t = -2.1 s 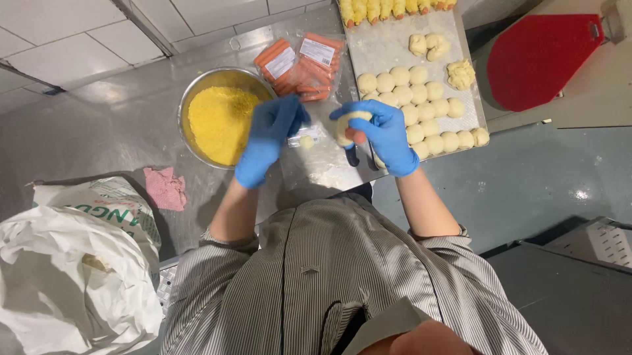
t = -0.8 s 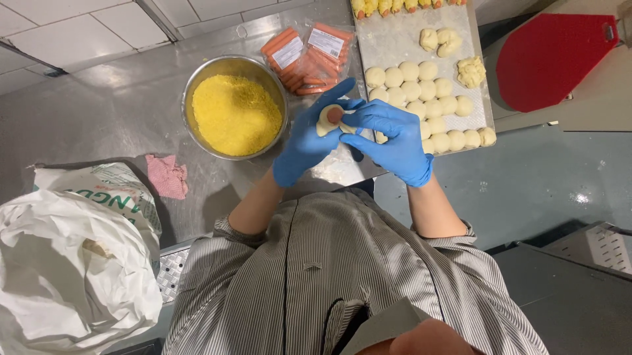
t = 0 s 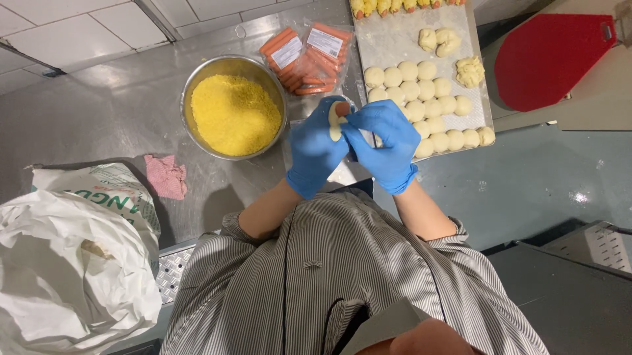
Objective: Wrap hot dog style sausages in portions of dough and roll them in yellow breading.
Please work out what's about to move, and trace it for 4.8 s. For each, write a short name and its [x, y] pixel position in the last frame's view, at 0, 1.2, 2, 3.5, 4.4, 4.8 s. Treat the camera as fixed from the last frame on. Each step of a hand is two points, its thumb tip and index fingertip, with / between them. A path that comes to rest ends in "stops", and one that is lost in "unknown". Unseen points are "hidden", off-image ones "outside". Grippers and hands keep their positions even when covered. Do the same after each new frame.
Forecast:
dough-wrapped sausage: [338, 118] [330, 144] [211, 133] stops
pale dough portion: [427, 71] [427, 71] [427, 71] [152, 206] [101, 222] [104, 222]
left hand: [346, 120]/[346, 107] [336, 127]/[349, 122] [260, 122]/[246, 106] [126, 236]/[128, 231] [124, 245]/[114, 229] [167, 209]/[165, 205]
right hand: [345, 128]/[352, 118] [342, 114]/[326, 106] [390, 100]/[395, 79] [191, 168]/[170, 159] [137, 187]/[116, 175] [141, 176]/[119, 176]

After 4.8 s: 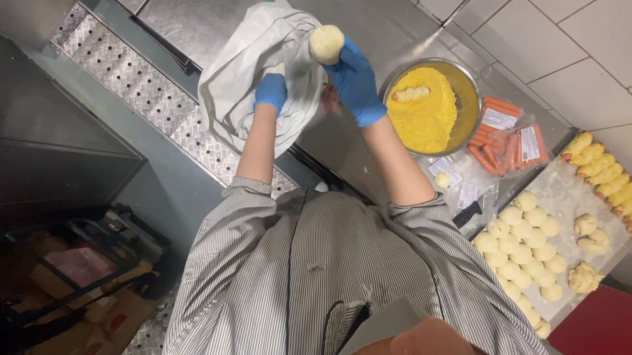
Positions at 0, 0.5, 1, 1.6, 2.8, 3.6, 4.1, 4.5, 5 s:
pale dough portion: [326, 43] [309, 40] [345, 32] [300, 61] [436, 121] [487, 193] [485, 201] [479, 197] [443, 181]
left hand: [278, 84]/[279, 80] [315, 74]/[306, 47] [259, 60]/[295, 41] [277, 63]/[308, 46] [422, 114]/[427, 103] [461, 170]/[472, 174] [465, 178]/[470, 177] [464, 191]/[492, 167] [458, 127]/[461, 144]
right hand: [345, 49]/[332, 32] [313, 62]/[316, 38] [351, 55]/[345, 34] [317, 79]/[317, 56] [436, 138]/[448, 110] [486, 224]/[494, 204] [485, 225]/[491, 214] [454, 199]/[449, 188] [419, 191]/[426, 183]

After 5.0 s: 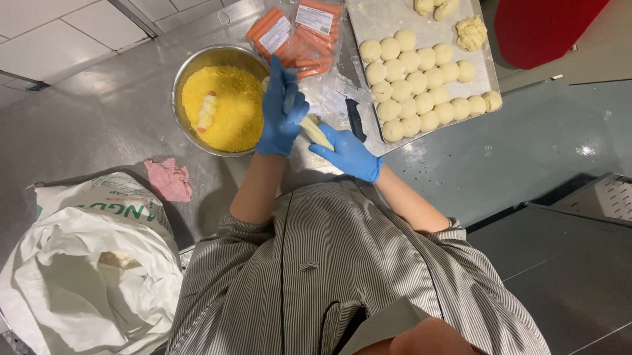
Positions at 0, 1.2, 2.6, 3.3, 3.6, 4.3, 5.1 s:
pale dough portion: [310, 128] [302, 130] [369, 98] [363, 109] [361, 112] [336, 114] [337, 136]
hot dog sausage: hidden hidden [361, 93] [360, 103] [357, 109] [332, 109] [338, 130]
left hand: [274, 71]/[291, 77] [237, 75]/[237, 60] [361, 107]/[359, 82] [354, 113]/[355, 91] [354, 119]/[353, 94] [326, 135]/[339, 101] [325, 139]/[329, 150]
right hand: [312, 149]/[312, 133] [331, 157]/[330, 149] [372, 98]/[372, 98] [370, 114]/[373, 109] [364, 119]/[364, 97] [353, 137]/[351, 154] [342, 207]/[336, 213]

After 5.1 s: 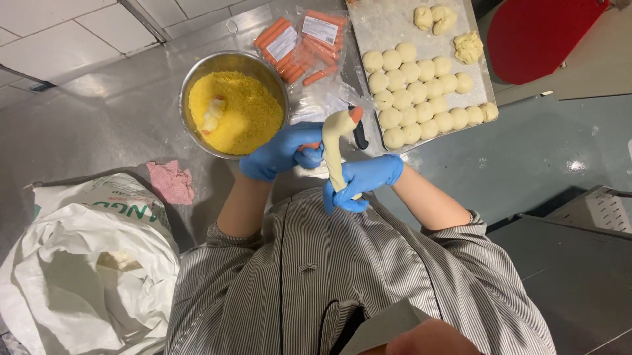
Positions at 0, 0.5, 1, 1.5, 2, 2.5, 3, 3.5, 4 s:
pale dough portion: [334, 136] [331, 115] [327, 105] [318, 95] [335, 96] [342, 105] [342, 101] [326, 145] [320, 130]
hot dog sausage: [335, 129] [322, 116] [329, 101] [316, 91] [339, 91] [348, 103] [343, 107] [333, 146] [325, 120]
left hand: [322, 138]/[326, 148] [334, 142]/[326, 144] [313, 120]/[319, 123] [324, 114]/[312, 117] [322, 128]/[324, 105] [322, 127]/[335, 105] [331, 116]/[329, 122] [323, 159]/[342, 131] [334, 145]/[339, 125]
right hand: [338, 206]/[332, 212] [329, 130]/[326, 114] [322, 164]/[311, 168] [325, 126]/[330, 111] [343, 131]/[333, 139] [343, 147]/[350, 164] [339, 107]/[337, 91] [320, 137]/[317, 128] [337, 113]/[331, 102]

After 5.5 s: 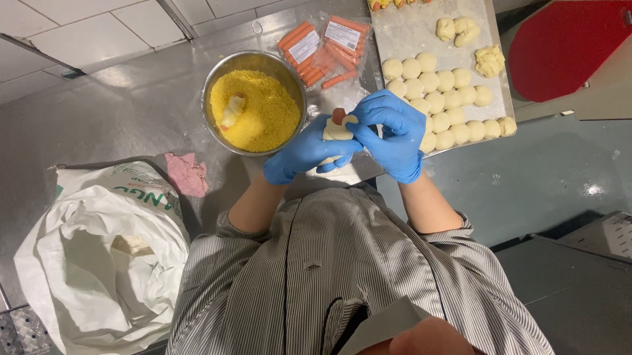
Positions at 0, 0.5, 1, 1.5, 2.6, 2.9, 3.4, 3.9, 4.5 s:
pale dough portion: [338, 131] [339, 129] [342, 129] [347, 132] [355, 151] [349, 137] [332, 107] [237, 93] [256, 111]
hot dog sausage: [339, 120] [343, 117] [345, 119] [351, 122] [358, 140] [352, 130] [335, 105] [237, 93] [256, 112]
pale dough portion: [482, 96] [482, 96] [482, 96] [482, 96] [482, 96] [482, 96] [482, 96] [482, 96] [460, 82]
left hand: [356, 148]/[354, 151] [355, 141]/[350, 129] [363, 144]/[359, 129] [366, 145]/[364, 132] [353, 135]/[364, 134] [342, 120]/[358, 120] [341, 116]/[334, 88] [251, 102]/[236, 92] [349, 137]/[353, 128]
right hand: [352, 127]/[357, 121] [343, 138]/[349, 124] [350, 137]/[361, 121] [356, 140]/[359, 130] [367, 133]/[360, 99] [367, 114]/[336, 99] [357, 109]/[358, 86] [368, 119]/[368, 96] [457, 85]/[460, 77]

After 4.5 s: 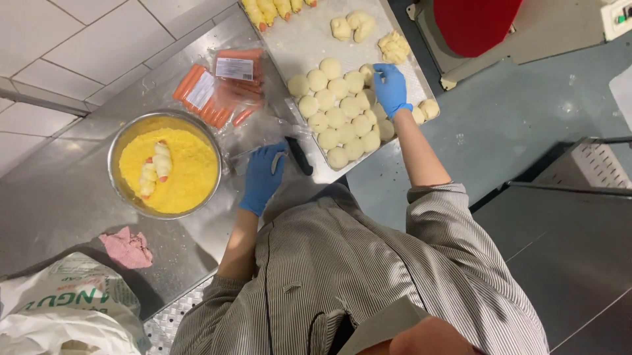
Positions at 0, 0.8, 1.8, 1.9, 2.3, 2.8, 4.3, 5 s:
pale dough portion: [370, 74] [353, 34] [77, 313] [73, 316] outside outside [100, 215] [118, 206]
left hand: [283, 158]/[284, 148] [255, 171]/[253, 158] [161, 235]/[150, 229] [164, 239]/[156, 232] [148, 299]/[148, 272] [126, 321]/[117, 292] [169, 179]/[164, 158] [168, 173]/[171, 155]
right hand: [374, 74]/[375, 66] [368, 31]/[360, 20] [137, 199]/[118, 210] [143, 200]/[117, 206] [158, 290]/[134, 300] [140, 271]/[117, 280] [189, 157]/[177, 145] [223, 146]/[210, 128]

